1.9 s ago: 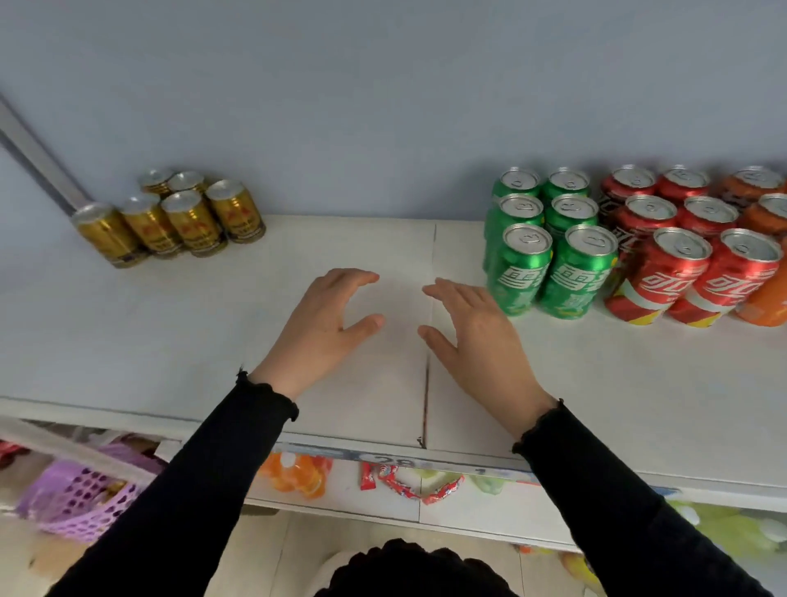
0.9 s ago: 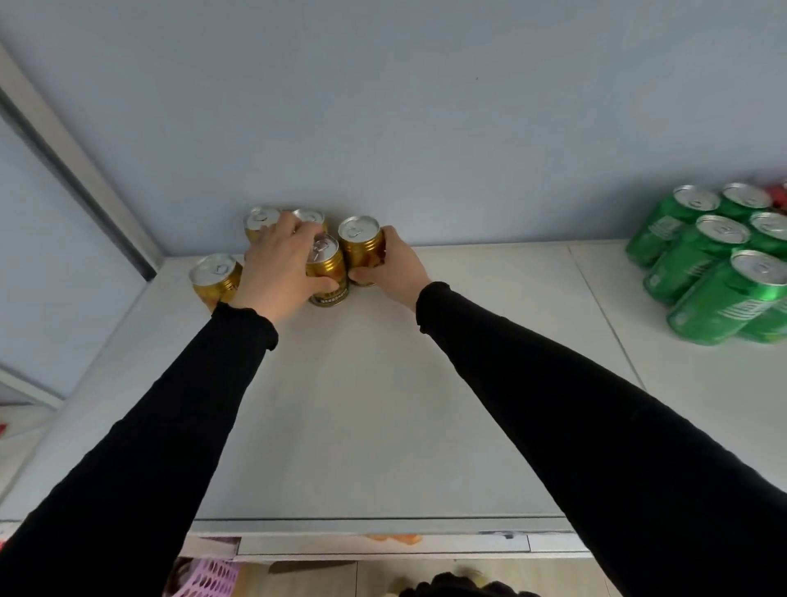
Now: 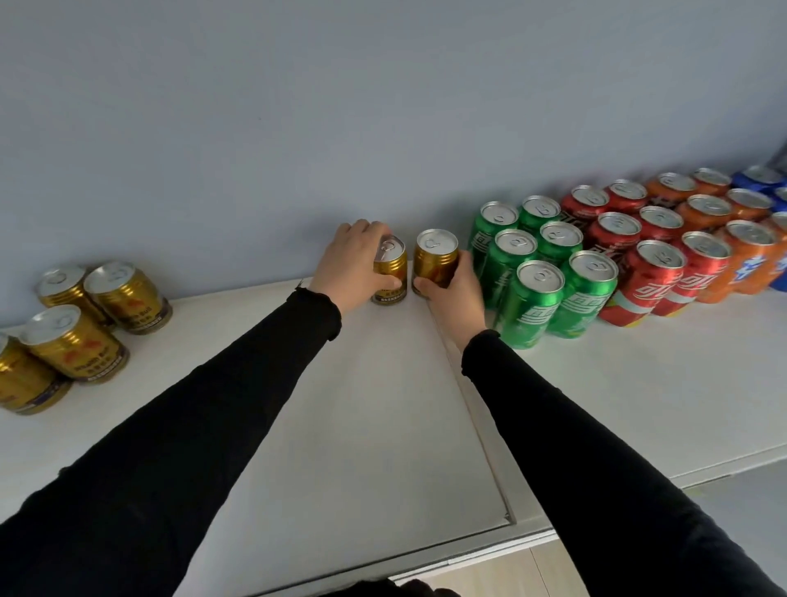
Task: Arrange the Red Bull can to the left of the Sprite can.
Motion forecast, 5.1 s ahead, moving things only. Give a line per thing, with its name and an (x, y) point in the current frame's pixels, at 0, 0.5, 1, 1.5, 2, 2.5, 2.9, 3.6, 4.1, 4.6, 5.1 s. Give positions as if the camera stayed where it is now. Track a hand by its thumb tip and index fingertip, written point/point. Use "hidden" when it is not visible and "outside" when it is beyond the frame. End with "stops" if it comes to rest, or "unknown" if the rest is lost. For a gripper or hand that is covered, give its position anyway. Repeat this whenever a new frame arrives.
gold Red Bull can: (22, 375) (22, 375) (22, 375) (22, 371) (285, 329) (393, 299) stops
gold Red Bull can: (74, 343) (74, 343) (74, 343) (88, 339) (365, 316) (447, 292) stops
gold Red Bull can: (66, 289) (66, 289) (66, 289) (66, 289) (66, 289) (66, 289) (66, 289) (66, 289) (69, 291) (123, 305) (376, 341)
gold Red Bull can: (128, 297) (128, 297) (128, 297) (128, 297) (128, 297) (128, 297) (128, 297) (128, 297) (123, 288) (177, 307) (467, 333)
left hand: (399, 280)/(386, 236) (326, 309)/(312, 259) (26, 391)/outside (33, 392)/outside (302, 354)/(263, 301) (420, 317)/(383, 276) (413, 324)/(368, 268) (121, 361)/(88, 319) (95, 321)/(54, 272) (146, 335)/(102, 286) (399, 377)/(359, 315)
right hand: (414, 283)/(439, 258) (376, 316)/(411, 265) (70, 389)/(104, 330) (67, 378)/(110, 326) (340, 345)/(376, 310) (426, 321)/(453, 287) (426, 332)/(473, 276) (187, 361)/(204, 309) (106, 324)/(149, 290) (149, 343)/(196, 304) (441, 368)/(474, 336)

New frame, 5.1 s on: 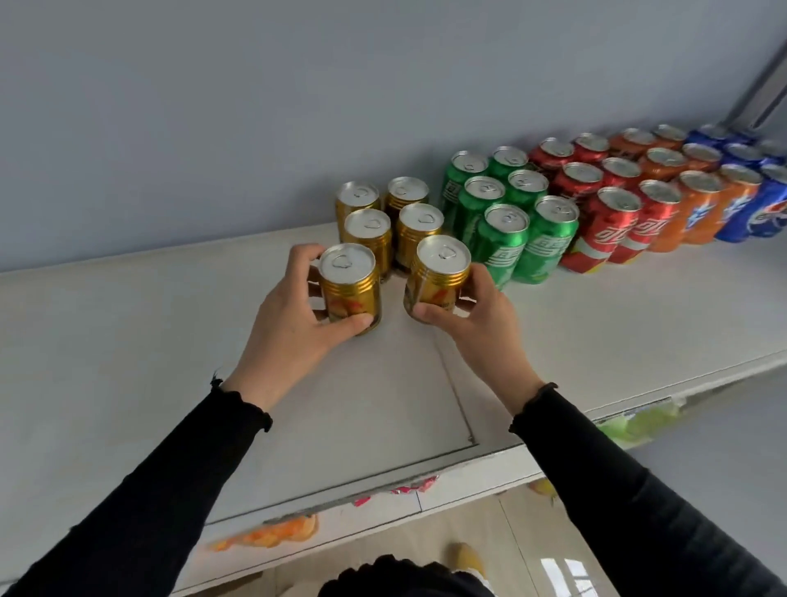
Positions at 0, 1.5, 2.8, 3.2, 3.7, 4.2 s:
gold Red Bull can: (349, 284) (406, 286) stops
left hand: (372, 316)/(331, 256) (404, 225)/(367, 204) (373, 196)/(354, 188) (435, 185)/(412, 161) (537, 237)/(512, 213) (552, 219)/(517, 197)
right hand: (413, 309)/(445, 279) (435, 224)/(435, 189) (405, 187)/(407, 185) (469, 154)/(462, 138) (570, 234)/(547, 207) (594, 225)/(558, 197)

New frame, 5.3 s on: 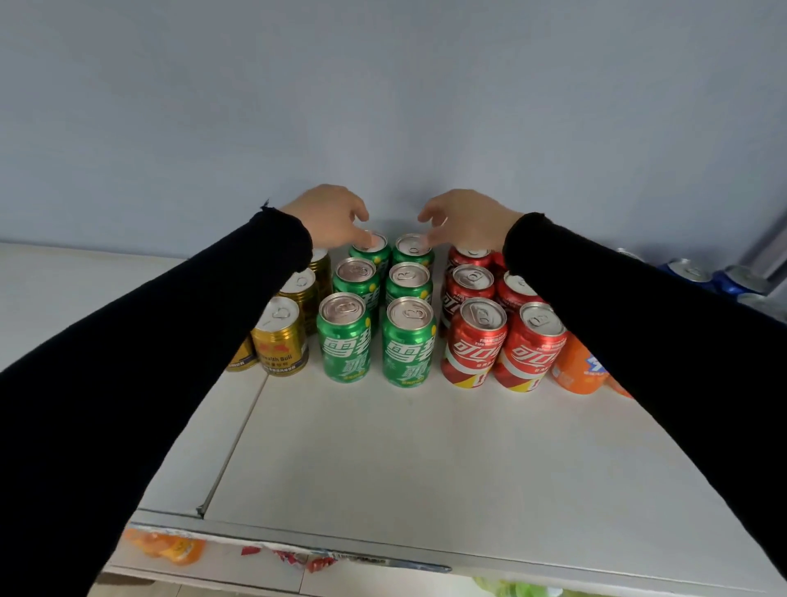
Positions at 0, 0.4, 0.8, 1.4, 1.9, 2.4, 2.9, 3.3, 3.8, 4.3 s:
red Coca-Cola can: (475, 342) (475, 342) (475, 342) (474, 342) (466, 351) (464, 361) stops
left hand: (381, 236)/(365, 216) (374, 252)/(371, 231) (378, 256)/(376, 232) (502, 341)/(490, 316) (505, 330)/(491, 300) (486, 291)/(476, 266) (492, 245)/(475, 220) (481, 255)/(474, 231) (635, 321)/(620, 293) (633, 357)/(617, 336)
right hand: (422, 237)/(423, 220) (403, 250)/(408, 233) (417, 242)/(419, 219) (532, 334)/(521, 312) (540, 335)/(531, 304) (520, 290)/(510, 266) (522, 248)/(522, 230) (509, 256)/(507, 240) (659, 307)/(645, 286) (661, 344)/(651, 323)

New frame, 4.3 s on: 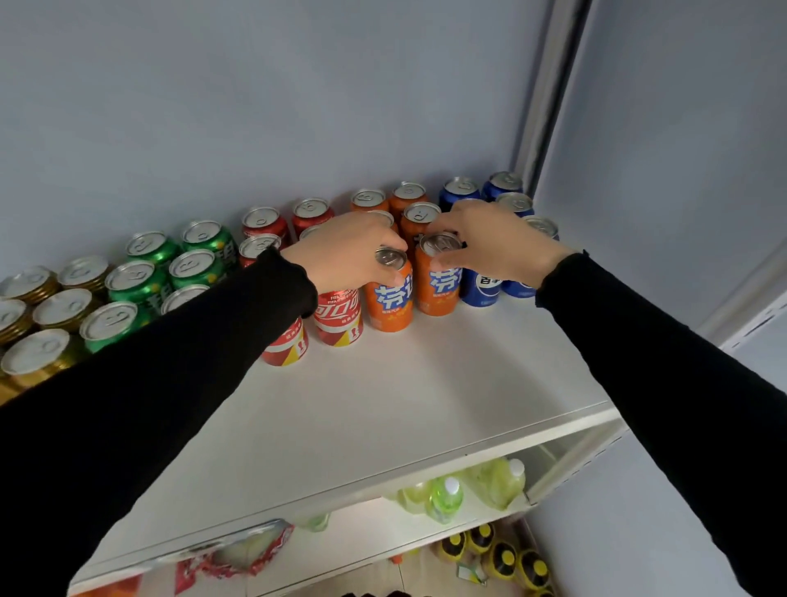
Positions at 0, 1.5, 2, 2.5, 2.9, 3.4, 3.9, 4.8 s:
blue Pepsi can: (481, 287) (481, 287) (481, 287) (481, 287) (482, 274) (491, 273) stops
blue Pepsi can: (528, 251) (528, 251) (528, 251) (528, 251) (544, 256) (539, 267) stops
left hand: (402, 276)/(396, 262) (377, 192)/(358, 173) (381, 206)/(366, 195) (512, 232)/(492, 213) (510, 257)/(499, 239) (496, 206)/(482, 186) (488, 224)/(478, 212) (470, 190)/(455, 182)
right hand: (430, 257)/(425, 241) (414, 162)/(411, 153) (401, 198)/(405, 185) (520, 218)/(514, 193) (533, 246)/(526, 223) (529, 198)/(528, 177) (511, 222)/(510, 200) (495, 190)/(498, 179)

